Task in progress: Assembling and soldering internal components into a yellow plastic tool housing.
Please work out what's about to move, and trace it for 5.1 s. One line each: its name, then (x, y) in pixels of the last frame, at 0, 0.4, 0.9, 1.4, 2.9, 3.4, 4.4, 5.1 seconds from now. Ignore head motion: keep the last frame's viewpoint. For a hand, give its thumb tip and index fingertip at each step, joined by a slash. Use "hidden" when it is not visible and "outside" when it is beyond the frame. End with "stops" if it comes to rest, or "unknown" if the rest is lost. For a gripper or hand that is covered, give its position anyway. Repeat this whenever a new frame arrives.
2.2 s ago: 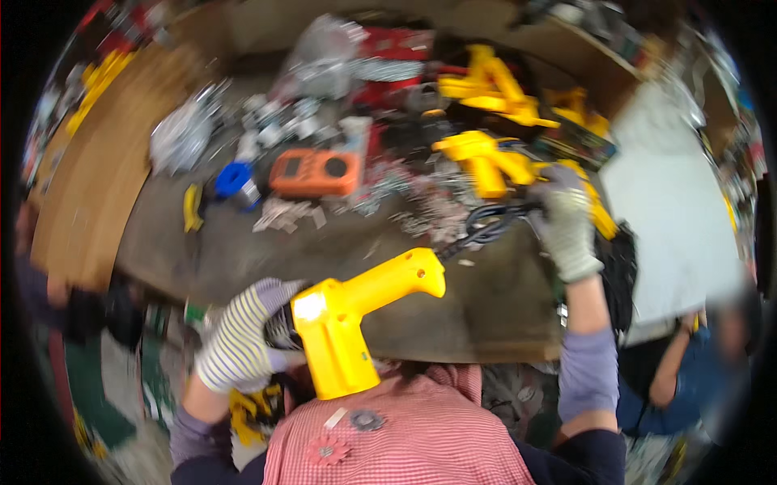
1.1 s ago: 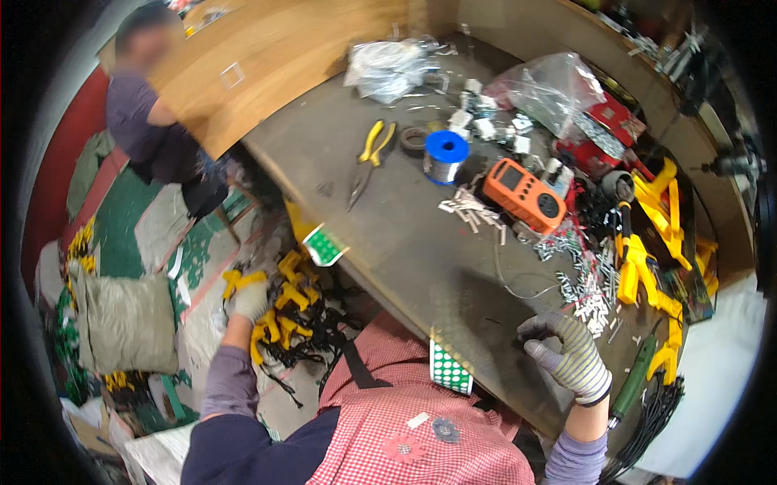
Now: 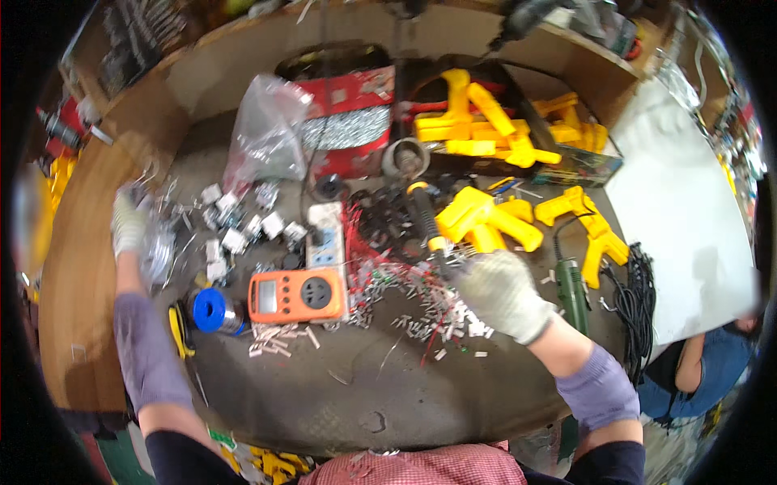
bubble-wrapped metal heating plate: (151, 236) (242, 394) (315, 403) (315, 407) (359, 437) (344, 412) (338, 421) (365, 453)
black plastic collar: hidden hidden (482, 373) (480, 394) (431, 444) (428, 431) hidden (430, 430)
yellow plastic housing half: (489, 107) (489, 107) (489, 107) (489, 107) (489, 107) (489, 107) (496, 109) (425, 324)
left hand: (146, 197)/(133, 181) (278, 403)/(261, 359) (390, 432)/(387, 378) (414, 413)/(416, 405) (364, 456)/(357, 421) (389, 458)/(377, 441) (434, 442)/(438, 392) (420, 381)/(403, 345)
right hand: (465, 285)/(459, 277) (429, 257)/(420, 252) (486, 384)/(489, 369) (468, 413)/(475, 366) (431, 450)/(429, 404) (427, 444)/(419, 396) (498, 130)/(502, 119) (501, 322)/(502, 315)

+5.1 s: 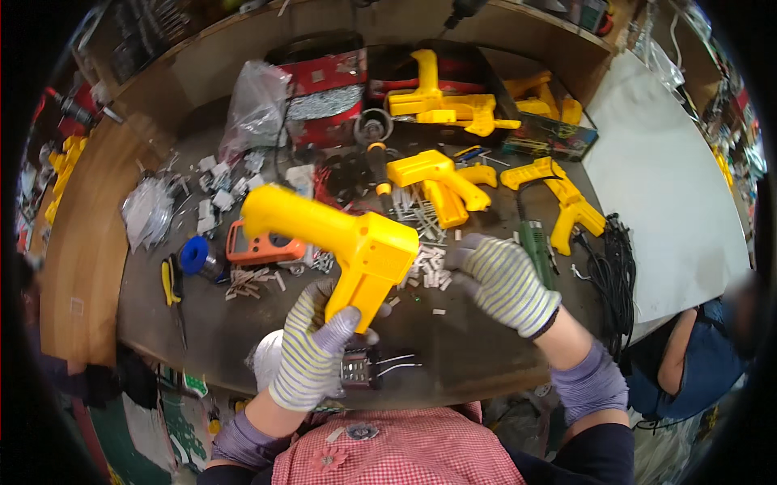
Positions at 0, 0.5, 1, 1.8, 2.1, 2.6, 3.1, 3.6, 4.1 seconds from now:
yellow plastic housing half: (358, 249) (362, 276) (358, 283) (374, 305) (363, 302) (356, 329) (419, 358) (399, 351) (401, 357)
long metal screw: hidden hidden hidden (408, 285) (384, 297) hidden hidden hidden hidden
left hand: (355, 308)/(350, 281) (329, 327)/(333, 296) (331, 337)/(323, 302) (351, 348)/(337, 319) (353, 346)/(335, 318) (326, 341)/(315, 312) (386, 398)/(384, 321) (382, 393)/(376, 321) (382, 398)/(391, 307)
right hand: (455, 272)/(456, 265) (483, 267)/(484, 262) (444, 229)/(445, 230) (410, 298)/(420, 282) (394, 298)/(395, 286) (435, 301)/(423, 291) (465, 372)/(448, 349) (445, 369)/(427, 344) (517, 304)/(545, 259)

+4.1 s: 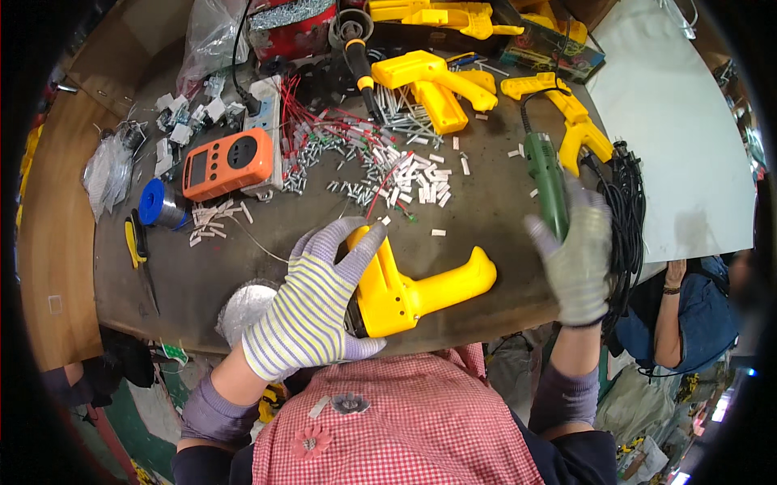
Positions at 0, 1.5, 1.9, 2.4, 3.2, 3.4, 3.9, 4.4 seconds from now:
yellow plastic housing half: (398, 291) (393, 285) (388, 285) (385, 283) stops
green electric screwdriver: (548, 188) (526, 241) (516, 228) (508, 221) (530, 270) (529, 275) (526, 284) (524, 289)
left hand: (378, 342)/(382, 228) (358, 351)/(339, 264) (368, 341)/(348, 278) (369, 340)/(348, 281) (366, 337)/(343, 279) (366, 334)/(347, 277) (369, 335)/(348, 279) (371, 329)/(348, 277)
right hand: (525, 226)/(557, 176) (594, 205)/(559, 193) (568, 190)/(548, 182) (551, 181)/(536, 170) (591, 236)/(570, 222) (591, 242)/(570, 231) (592, 253)/(570, 250) (587, 261)/(567, 255)

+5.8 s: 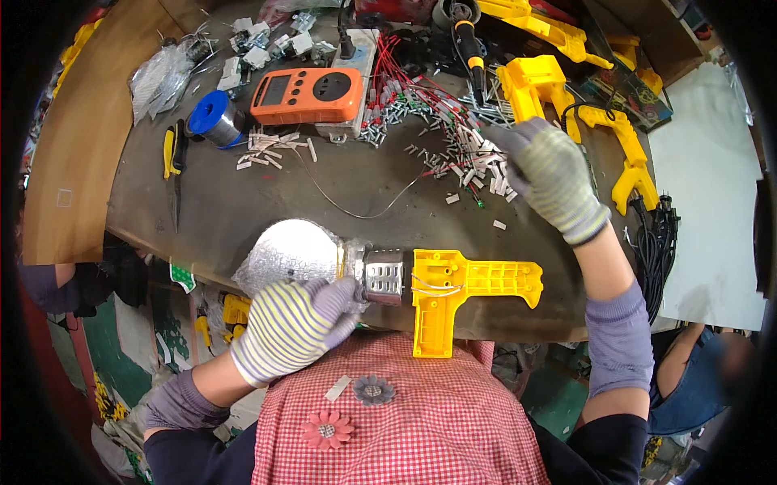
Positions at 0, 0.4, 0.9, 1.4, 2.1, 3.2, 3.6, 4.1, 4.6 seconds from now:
bubble-wrapped metal heating plate: (313, 261) (297, 256) (297, 256) (297, 256) (297, 256) (297, 256) (297, 256) (297, 256) (312, 259)
black plastic collar: (408, 276) (407, 274) (407, 274) (407, 274) (407, 274) hidden hidden hidden (421, 266)
yellow plastic housing half: (447, 285) (432, 290) (432, 290) (432, 290) (432, 290) (432, 290) (432, 290) (419, 314) (434, 293)
indicator light with red wires: (467, 155) (528, 239) (503, 299) (502, 258) (493, 269) (490, 286) (495, 276) (476, 268) (475, 256)
indicator light with red wires: hidden hidden hidden (466, 235) (501, 242) (437, 246) (440, 253) (426, 257) (460, 254)
left hand: (350, 318)/(346, 283) (454, 108)/(451, 100) (483, 199)/(478, 174) (458, 235)/(446, 213) (400, 353)/(366, 332) (441, 264)/(432, 254) (451, 280)/(444, 259) (430, 268)/(427, 260) (362, 292)/(373, 229)
right hand: (513, 159)/(500, 144) (479, 277)/(486, 256) (468, 299)/(467, 288) (477, 251)/(478, 226) (541, 252)/(547, 238) (471, 284)/(469, 269) (479, 285)/(471, 266) (466, 290)/(474, 278) (444, 280)/(465, 236)

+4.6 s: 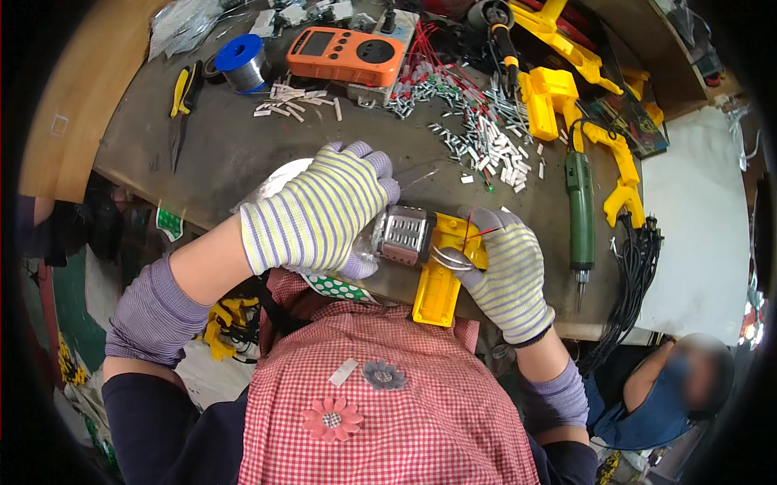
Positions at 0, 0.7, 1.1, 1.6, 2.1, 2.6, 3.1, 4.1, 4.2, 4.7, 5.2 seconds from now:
bubble-wrapped metal heating plate: (318, 218) (263, 229) (299, 222) (281, 219) stops
black plastic collar: (427, 239) (438, 274) (397, 240) hidden hidden hidden hidden hidden hidden hidden hidden
yellow plastic housing half: (447, 261) (455, 274) (434, 254) (441, 256) (435, 266) stops
indicator light with red wires: (483, 233) (506, 282) (468, 207) (480, 203) (480, 203) (473, 202) (461, 188) (469, 188) (470, 188) (461, 209) (466, 203)
indicator light with red wires: (467, 230) hidden hidden (449, 216) (456, 191) (457, 194) (455, 193) (460, 190) (460, 190) (461, 200) (463, 200)
left hand: (362, 260)/(382, 197) (372, 277)/(395, 229) (347, 270)/(379, 202) (462, 231)/(458, 200) (434, 214)/(435, 205) (414, 240)/(413, 225) (413, 218)/(426, 204) (418, 232)/(419, 217) (423, 242)/(423, 223) (430, 256)/(428, 236) (430, 258)/(432, 238)
right hand: (446, 256)/(471, 215) (458, 278)/(462, 242) (452, 255)/(476, 216) (494, 253)/(516, 225) (461, 243)/(472, 223) (457, 223)/(462, 216) (426, 242)/(436, 230) (461, 230)/(466, 211) (464, 247)/(456, 223) (474, 246)/(470, 229) (467, 252)/(472, 247)

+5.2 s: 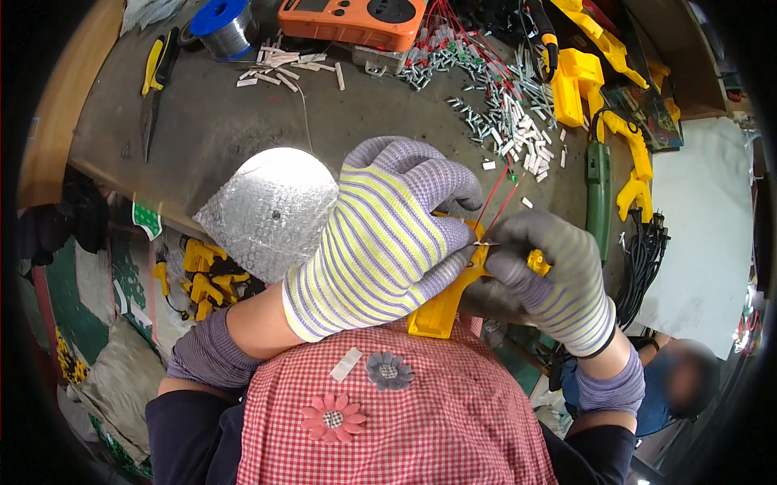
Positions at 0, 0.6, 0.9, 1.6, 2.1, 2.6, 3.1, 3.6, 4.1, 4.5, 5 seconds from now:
indicator light with red wires: (503, 209) (502, 202) (505, 202) (499, 205) (504, 195) (501, 186) (506, 190) (504, 192) (497, 192) (492, 191) (485, 191)
small white insulating sleeve: hidden hidden hidden hidden (497, 224) (473, 230) (465, 235) (465, 237) (470, 232) (470, 230) (432, 227)
left hand: (451, 259)/(454, 238) (438, 262)/(446, 239) (437, 258)/(446, 233) (436, 239)/(435, 220) (427, 237)/(431, 218) (435, 244)/(440, 226) (441, 251)/(439, 234) (440, 251)/(441, 228) (432, 242)/(430, 224) (445, 241)/(447, 222) (412, 233)/(420, 222)
right hand: (494, 257)/(497, 250) (475, 258)/(478, 251) (481, 253)/(487, 243) (537, 186)/(540, 172) (502, 232)/(507, 213) (482, 240)/(476, 217) (478, 242)/(470, 225) (474, 250)/(470, 230) (466, 252)/(473, 199) (486, 230)/(497, 177) (452, 237)/(468, 218)

